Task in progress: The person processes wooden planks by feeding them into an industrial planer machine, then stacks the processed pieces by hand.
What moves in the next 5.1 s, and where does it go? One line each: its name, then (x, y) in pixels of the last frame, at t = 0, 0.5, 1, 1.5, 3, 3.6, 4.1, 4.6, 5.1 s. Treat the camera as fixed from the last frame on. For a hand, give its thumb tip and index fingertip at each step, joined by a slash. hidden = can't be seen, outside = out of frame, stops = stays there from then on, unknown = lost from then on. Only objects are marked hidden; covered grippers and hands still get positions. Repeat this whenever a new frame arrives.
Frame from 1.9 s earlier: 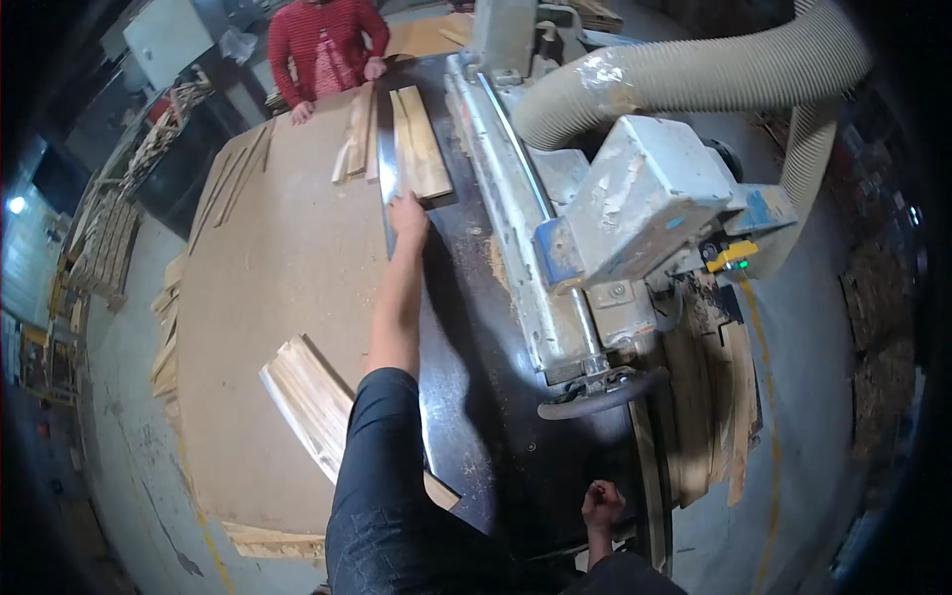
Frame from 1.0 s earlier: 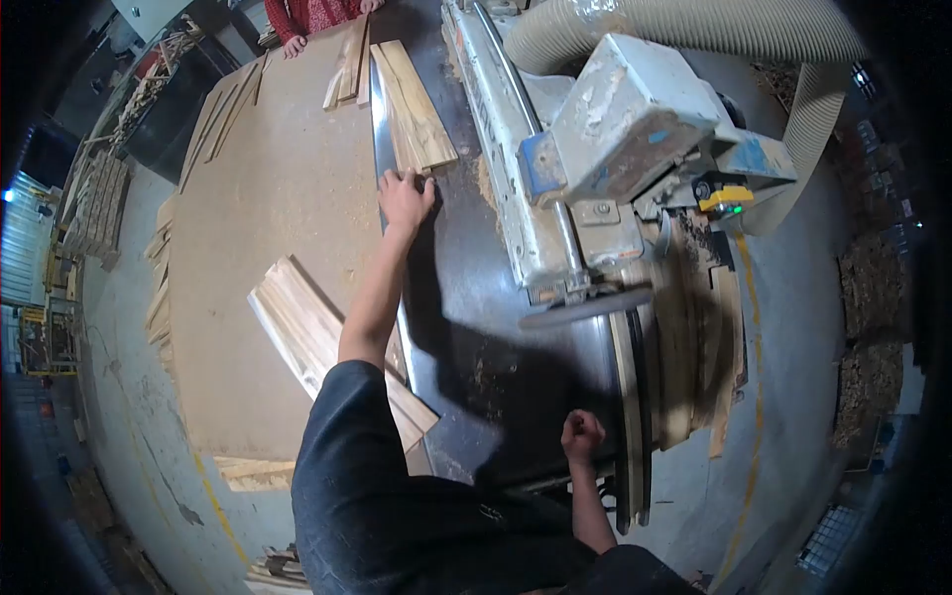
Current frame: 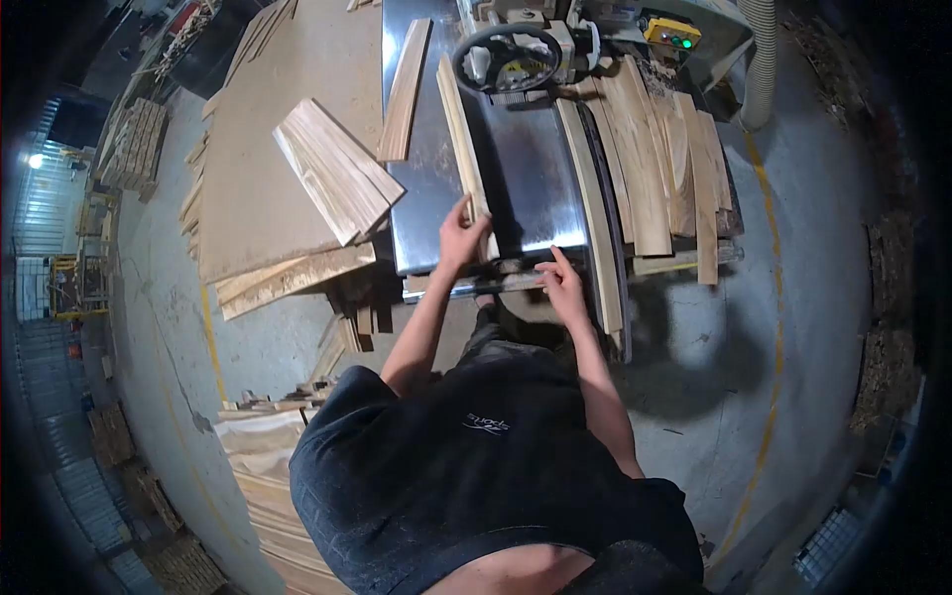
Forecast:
yellowish plank with a dark crack: (466, 149) (491, 202) (495, 226) (521, 209) (536, 120) hidden hidden hidden hidden
narrow tapered wooden plank: (403, 89) (403, 89) (403, 89) (403, 89) (401, 67) (493, 186) (560, 186) (536, 122) (532, 115)
left hand: (488, 219)/(472, 200) (517, 294)/(489, 268) (519, 292)/(509, 264) (561, 272)/(542, 254) (422, 124)/(398, 112) (517, 245)/(495, 226) (576, 234)/(570, 215) (557, 145)/(547, 127) (364, 175)/(329, 193)
right hand: (550, 270)/(546, 252) (600, 286)/(610, 268) (605, 283)/(607, 277) (605, 282)/(606, 277) (605, 278)/(605, 270) (607, 281)/(609, 275) (604, 278)/(605, 273) stops

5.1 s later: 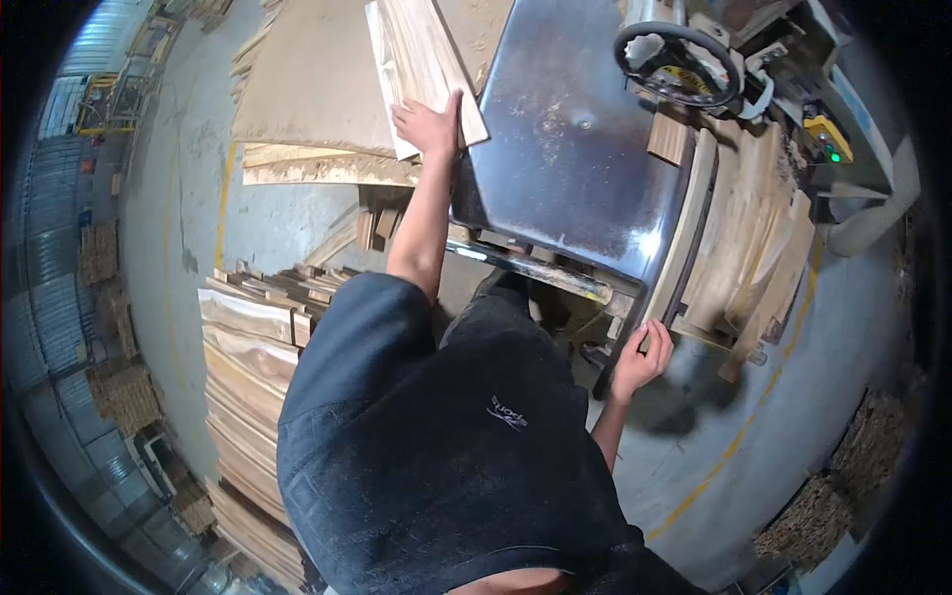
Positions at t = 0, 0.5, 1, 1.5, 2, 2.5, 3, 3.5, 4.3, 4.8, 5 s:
wide pale pinkish plank: (430, 67) (466, 195) (601, 235) (664, 177) (662, 128) (662, 128) hidden hidden hidden hidden hidden
wide knotty plank with a white edge: (387, 77) (387, 77) (387, 77) (387, 77) (387, 77) (416, 160) (549, 214) (651, 202) (647, 120) hidden hidden
left hand: (454, 95)/(406, 97) (473, 225)/(453, 202) (604, 275)/(595, 244) (659, 179)/(657, 151) (505, 99)/(475, 90) (374, 207)/(401, 187) (524, 267)/(518, 227) (637, 218)/(610, 180) (570, 87)/(585, 82) (606, 90)/(618, 95) (556, 115)/(567, 117)
right hand: (647, 327)/(651, 324) (646, 334)/(651, 331) (647, 336)/(652, 332) (649, 328)/(654, 325) (648, 326)/(652, 321) (649, 332)/(654, 328) (650, 336)/(654, 334) (651, 331)/(656, 329) (645, 326)/(653, 324) (655, 316)/(661, 313) (669, 291)/(675, 289)

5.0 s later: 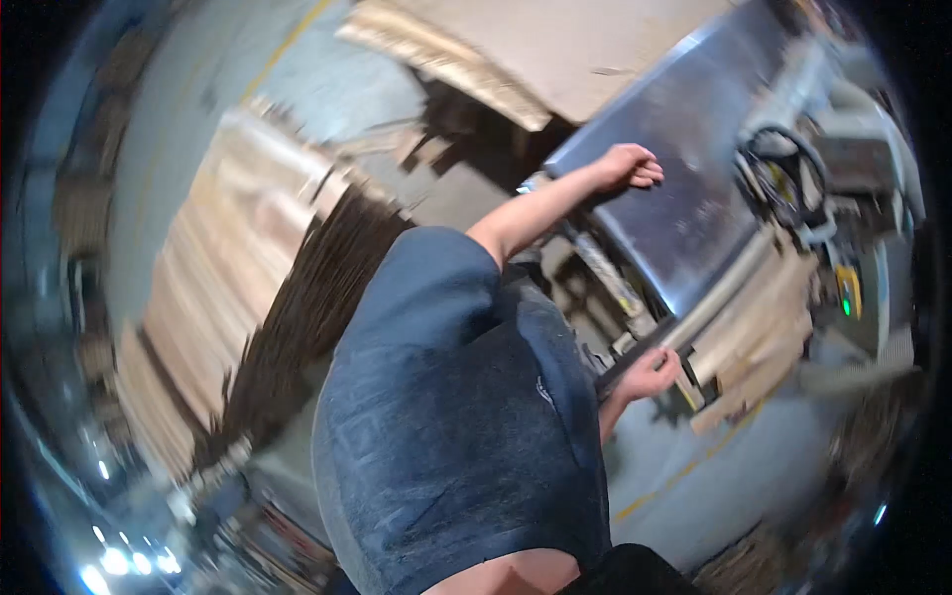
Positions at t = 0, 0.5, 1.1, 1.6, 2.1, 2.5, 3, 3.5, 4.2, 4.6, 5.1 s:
bundle of wooden planks: hidden (181, 335) (181, 335) (181, 335) (182, 348) (190, 306) (271, 291) (303, 296) (293, 267) (292, 272) (285, 261)
left hand: (646, 152)/(653, 159) (383, 307)/(388, 307) (287, 410)/(288, 403) (147, 453)/(152, 468) (150, 444)/(157, 457) (156, 455)/(155, 466) (208, 455)/(213, 429) (224, 435)/(234, 408) (235, 473)/(242, 441) (231, 467)/(237, 437) (235, 476)/(230, 445)
right hand: (663, 349)/(668, 350) (697, 291)/(702, 292) (392, 209)/(393, 201) (185, 243)/(189, 241) (112, 349)/(110, 346) (101, 341)/(102, 330) (160, 172)/(171, 157) (163, 215)/(174, 204) (148, 236)/(158, 236) (134, 234)/(158, 240) (150, 219)/(163, 228)

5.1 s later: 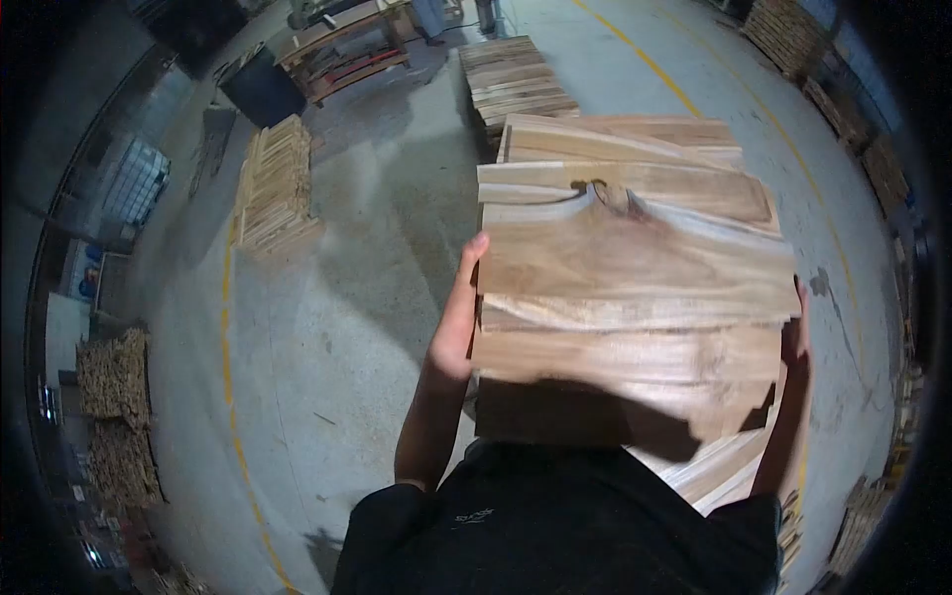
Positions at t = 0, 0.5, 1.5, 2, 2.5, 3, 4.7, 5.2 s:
bundle of wooden planks: (632, 283) (611, 302) (606, 315) (613, 328) (604, 354) (610, 361) (743, 558) (726, 583)
right hand: (801, 286)/(778, 273) (799, 280)/(771, 277) (800, 314)/(778, 305) (795, 389)/(764, 370) (789, 421)/(761, 398) (776, 456)/(754, 432) outside (766, 582)/(762, 587)

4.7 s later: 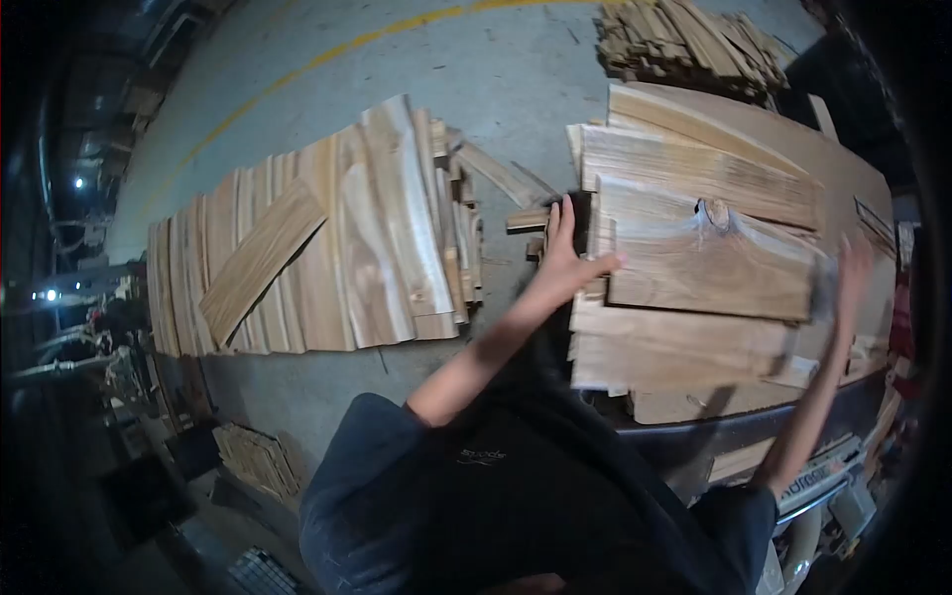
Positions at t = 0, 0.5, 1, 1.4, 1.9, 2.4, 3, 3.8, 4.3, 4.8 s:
bundle of wooden planks: (699, 253) (746, 239) (740, 242) (751, 250) stops
long brown grained plank: (707, 116) (707, 116) (707, 116) (814, 139) (822, 146) (796, 399) (644, 520) (645, 548) (661, 551) (679, 542)
long pinkish plank: (744, 458) (744, 458) (744, 458) (744, 458) (744, 458) (744, 458) (744, 458) (744, 458) (744, 458) (750, 511)
left hand: (614, 260)/(569, 204) (658, 260)/(645, 235) (717, 244)/(711, 226) (750, 124)/(749, 99) (762, 142)/(758, 134) (716, 359)/(718, 358) (584, 502)/(608, 489) (621, 529)/(640, 522) (675, 509)/(688, 507) (716, 479)/(725, 458)
right hand: (830, 267)/(831, 253) (777, 203)/(782, 203) (787, 218)/(790, 216) (737, 317)/(746, 314) (682, 436)/(681, 436) (667, 417)/(684, 412) (553, 495)/(565, 486) (581, 517)/(573, 508) (631, 512)/(620, 502) (668, 510)/(664, 497)

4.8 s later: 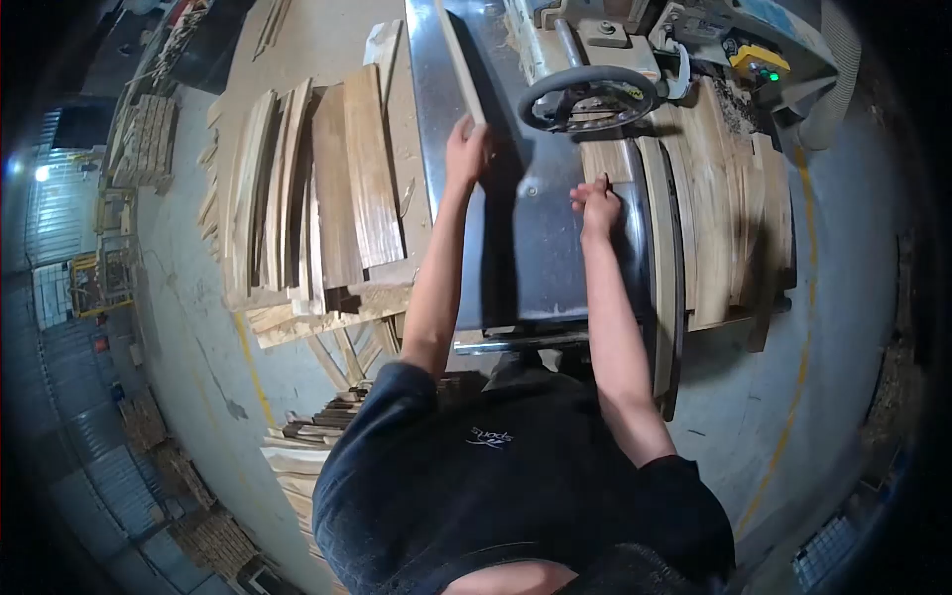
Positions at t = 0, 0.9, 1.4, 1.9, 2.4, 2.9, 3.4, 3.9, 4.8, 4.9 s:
long pinkish plank: (463, 71) (623, 253) (617, 209) (601, 184) hidden hidden hidden hidden hidden hidden
straight tan plank: (372, 164) (372, 164) (372, 164) (431, 223) (577, 290) (616, 234) (617, 205) (614, 178) hidden hidden
narrow whitish wood strip: (382, 52) (382, 52) (382, 52) (382, 52) (382, 52) (382, 52) (376, 82) (390, 103) (398, 123) (398, 123)
left hand: (489, 136)/(474, 127) (631, 290)/(619, 256) (410, 192)/(387, 183) (417, 280)/(436, 255) (577, 369)/(556, 337) (617, 283)/(597, 259) (395, 134)/(372, 124) (411, 151)/(386, 142) (510, 442)/(523, 428) (521, 461)/(534, 447)
right hand: (596, 176)/(579, 188) (625, 343)/(603, 352) (626, 248)/(606, 264) (561, 259)/(555, 245) (590, 411)/(585, 402) (619, 324)/(602, 337) (620, 260)/(607, 280) (610, 194)/(601, 214) (605, 264)/(602, 274) (603, 265)/(603, 276)

